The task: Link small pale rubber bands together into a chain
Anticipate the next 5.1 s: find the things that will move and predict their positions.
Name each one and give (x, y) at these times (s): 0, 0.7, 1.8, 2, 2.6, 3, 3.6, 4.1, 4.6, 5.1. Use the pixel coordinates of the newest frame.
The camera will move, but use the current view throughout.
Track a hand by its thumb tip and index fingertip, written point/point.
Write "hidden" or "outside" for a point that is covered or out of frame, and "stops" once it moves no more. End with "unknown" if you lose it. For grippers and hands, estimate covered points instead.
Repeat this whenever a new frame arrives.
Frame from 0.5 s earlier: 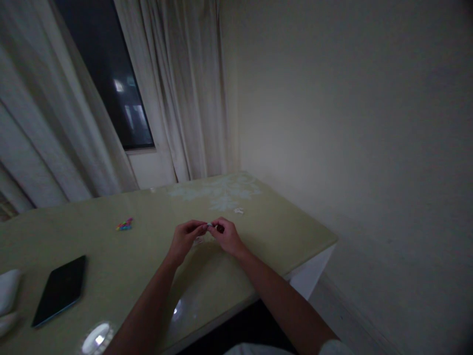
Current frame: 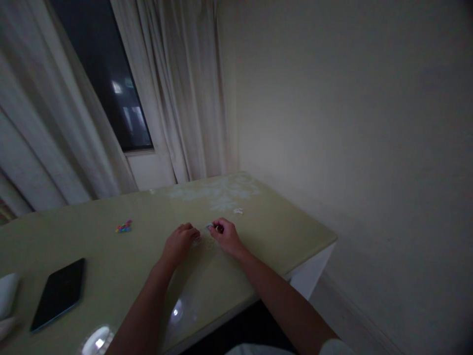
small pale purple piece: (210, 228) (211, 226) (213, 221) (213, 221) (213, 221) (213, 222) (212, 222) (209, 229) (198, 231) hidden
right hand: (209, 228)/(211, 229) (210, 228)/(211, 229) (213, 222)/(214, 224) (213, 222)/(215, 224) (213, 222)/(214, 224) (212, 222)/(214, 225) (212, 222)/(214, 225) (208, 231)/(209, 231) (203, 236)/(201, 234) (219, 231)/(217, 231)

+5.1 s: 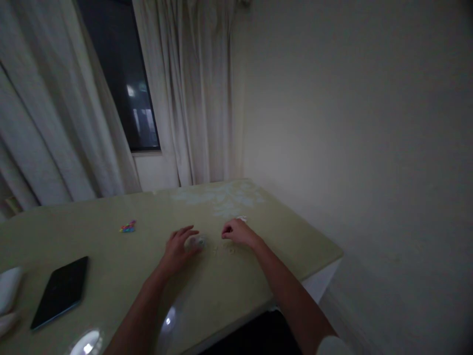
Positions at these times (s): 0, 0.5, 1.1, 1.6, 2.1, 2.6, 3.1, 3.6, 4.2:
thin pale rubber band: hidden hidden hidden hidden hidden hidden hidden (224, 251) (213, 237)
left hand: (197, 246)/(200, 234) (210, 250)/(212, 252) (222, 252)/(221, 244) (222, 258)/(220, 251) (222, 248)/(219, 245) (223, 249)/(223, 248) (226, 254)/(224, 246) (227, 255)/(225, 247) (223, 232)/(221, 228)
right hand: (222, 237)/(221, 237) (229, 250)/(228, 250) (224, 246)/(225, 246) (240, 224)/(238, 224) (235, 233)/(232, 233) (234, 237)/(232, 238) (230, 231)/(230, 232) (225, 234)/(226, 235) (223, 232)/(226, 230)

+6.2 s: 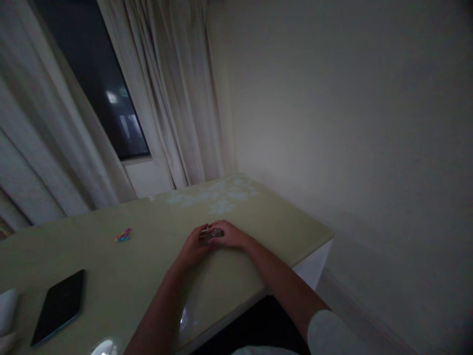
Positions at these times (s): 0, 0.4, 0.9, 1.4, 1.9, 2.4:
left hand: (216, 246)/(211, 225) (214, 243)/(213, 232) (213, 247)/(212, 233) (212, 246)/(211, 233) (214, 244)/(217, 231) (206, 239)/(207, 227)
right hand: (208, 244)/(205, 234) (211, 241)/(209, 230) (213, 246)/(210, 235) (213, 246)/(210, 234) (214, 244)/(211, 235) (214, 232)/(213, 226)

